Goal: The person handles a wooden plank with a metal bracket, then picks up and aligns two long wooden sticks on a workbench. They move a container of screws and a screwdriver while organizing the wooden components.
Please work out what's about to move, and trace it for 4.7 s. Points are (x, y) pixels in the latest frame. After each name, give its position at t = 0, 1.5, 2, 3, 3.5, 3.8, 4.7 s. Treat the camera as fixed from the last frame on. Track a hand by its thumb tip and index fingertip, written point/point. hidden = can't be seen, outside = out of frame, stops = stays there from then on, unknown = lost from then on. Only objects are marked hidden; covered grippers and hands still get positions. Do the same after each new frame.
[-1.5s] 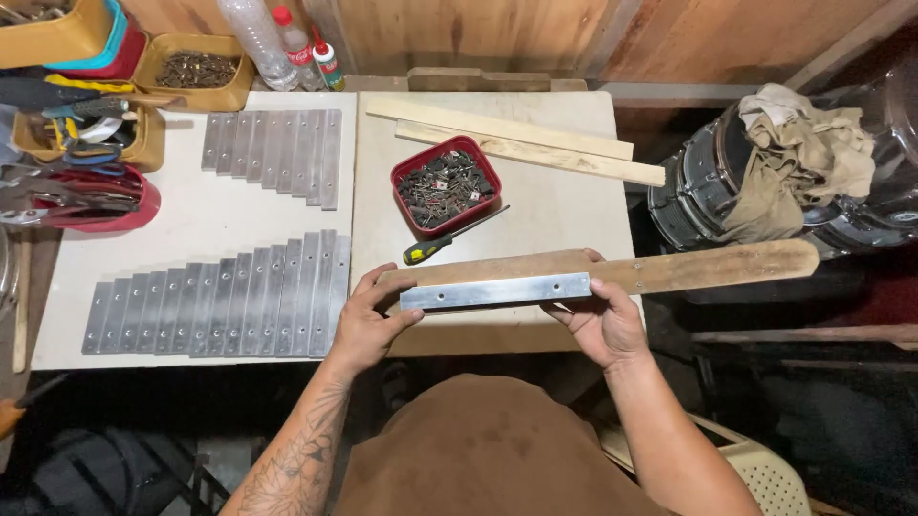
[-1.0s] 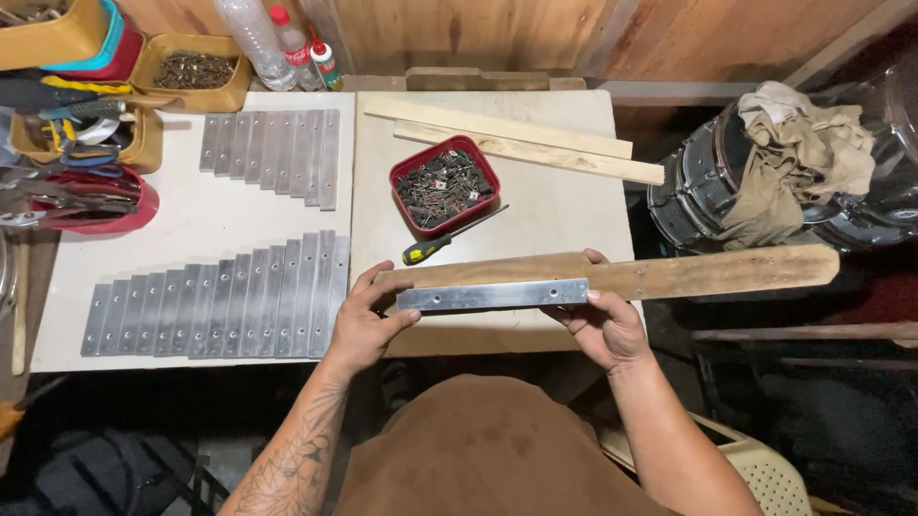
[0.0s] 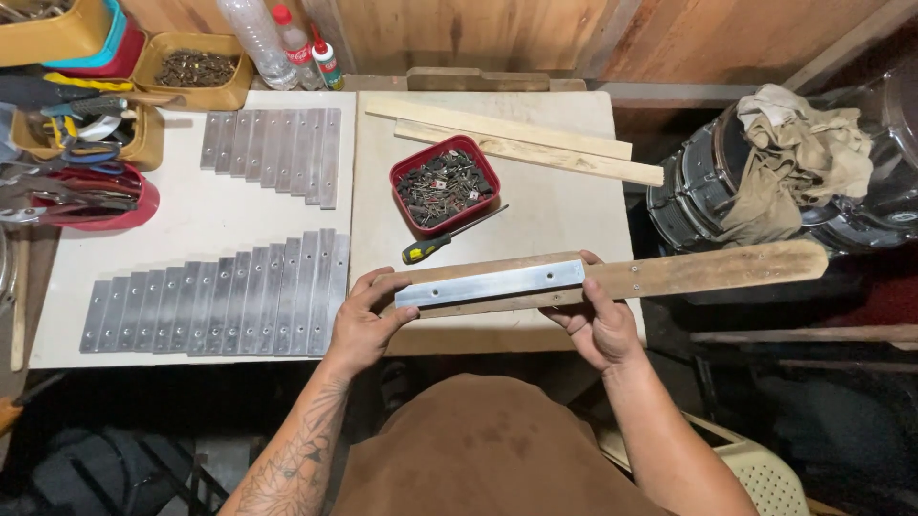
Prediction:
long brown wooden plank: (605, 280) (608, 281) (628, 286) (631, 290) (626, 288) (623, 289) (634, 284)
metal bar with two holes: (489, 284) (493, 299) (499, 305) (494, 312) (491, 311) (493, 312) (443, 257)
left hand: (421, 311)/(408, 281) (422, 320)/(409, 288) (418, 322)/(405, 289) (412, 326)/(401, 298) (413, 332)/(403, 302) (421, 334)/(408, 302) (407, 300)/(399, 283)
right hand: (587, 279)/(585, 253) (582, 285)/(582, 259) (599, 298)/(603, 256) (579, 309)/(593, 255) (577, 294)/(587, 255) (579, 290)/(590, 257) (620, 276)/(605, 268)

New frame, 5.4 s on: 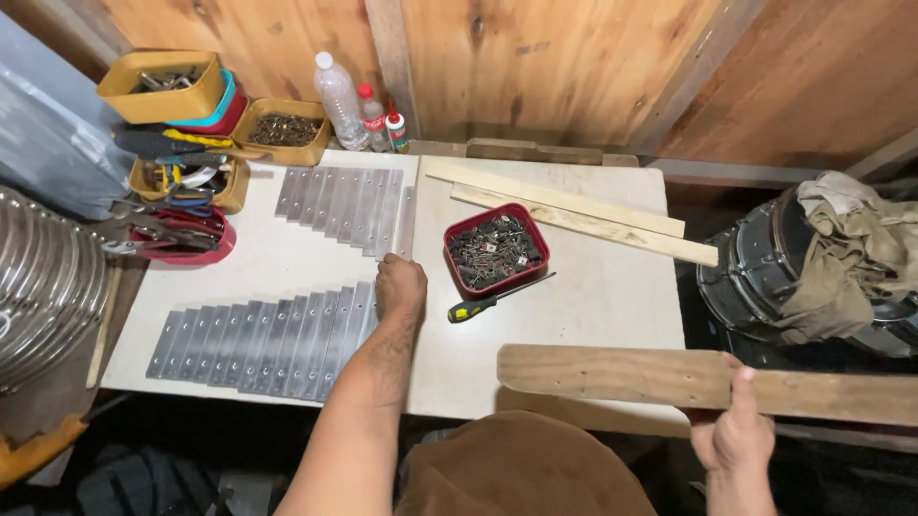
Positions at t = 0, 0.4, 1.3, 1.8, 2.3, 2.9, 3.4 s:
long brown wooden plank: (717, 381) (728, 422) (643, 316) (665, 311) (606, 293) (584, 368) (586, 383)
metal bar with two holes: (404, 225) (408, 201) (410, 221) stops
left hand: (408, 262)/(396, 265) (398, 250)/(392, 242) (459, 314)/(453, 305) (506, 392)/(510, 367) (510, 417)/(515, 384) (406, 288)/(421, 277) (425, 318)/(412, 313)
right hand: (750, 364)/(725, 361) (798, 410)/(764, 450) (650, 313)/(649, 293) (709, 310)/(646, 297) (613, 350)/(633, 329) (662, 431)/(659, 397) (662, 419)/(654, 395)

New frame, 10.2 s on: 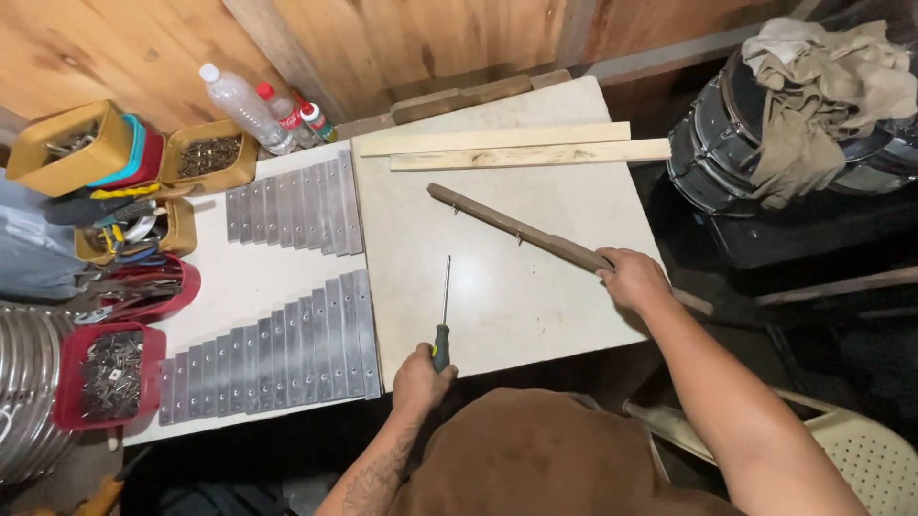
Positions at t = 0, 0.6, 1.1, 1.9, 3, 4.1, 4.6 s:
left hand: (454, 372)/(431, 355) (458, 371)/(429, 354) (524, 326)/(500, 284) (442, 280)/(497, 271) (532, 386)/(523, 318) (449, 360)/(421, 352) (448, 354)/(422, 347)
right hand: (602, 271)/(602, 250) (636, 298)/(650, 263) (532, 300)/(540, 312) (445, 381)/(441, 303) (464, 356)/(464, 317) (552, 352)/(561, 331) (551, 350)/(558, 334)

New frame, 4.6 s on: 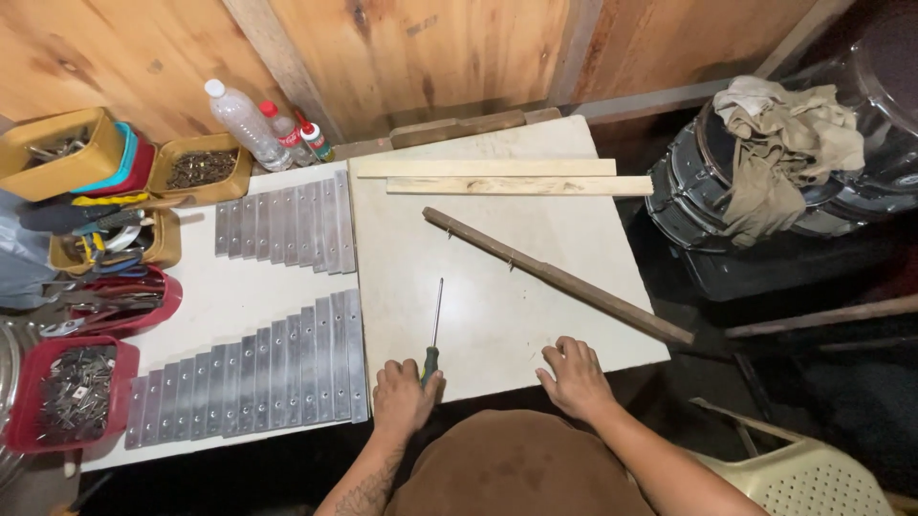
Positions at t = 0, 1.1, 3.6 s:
black and yellow screwdriver: (433, 351) (398, 268) (367, 245)
left hand: (438, 373)/(412, 364) (408, 294)/(395, 292) unknown
right hand: (539, 371)/(546, 355) (612, 326)/(612, 314) (502, 112)/(492, 110)

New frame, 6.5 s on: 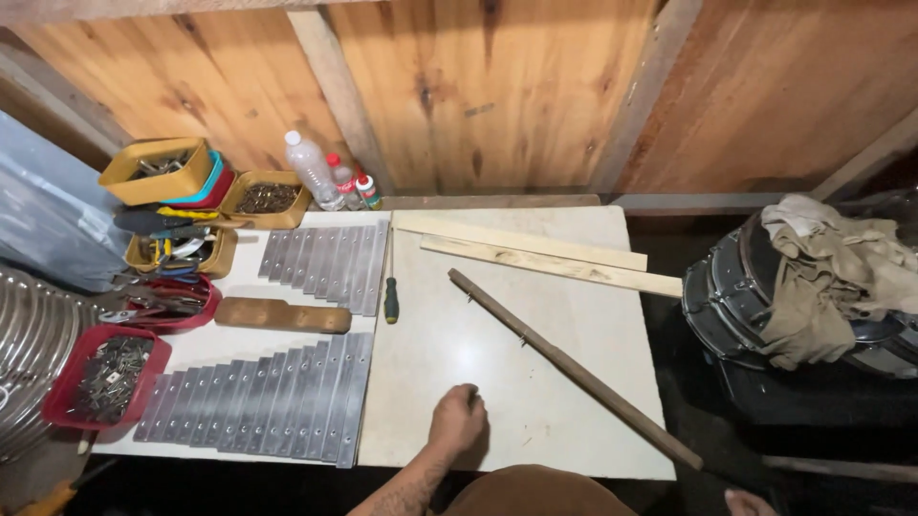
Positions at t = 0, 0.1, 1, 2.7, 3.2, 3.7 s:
long brown wooden plank: (568, 365) (568, 365) (602, 350) (575, 333) stops
pale wooden stick: (519, 241) (519, 241) (519, 241) (527, 234) (469, 348) (429, 302)
left hand: (477, 397)/(473, 386) (492, 404)/(490, 396) (534, 428)/(521, 421) outside (465, 364)/(496, 374) (441, 404)/(425, 373)

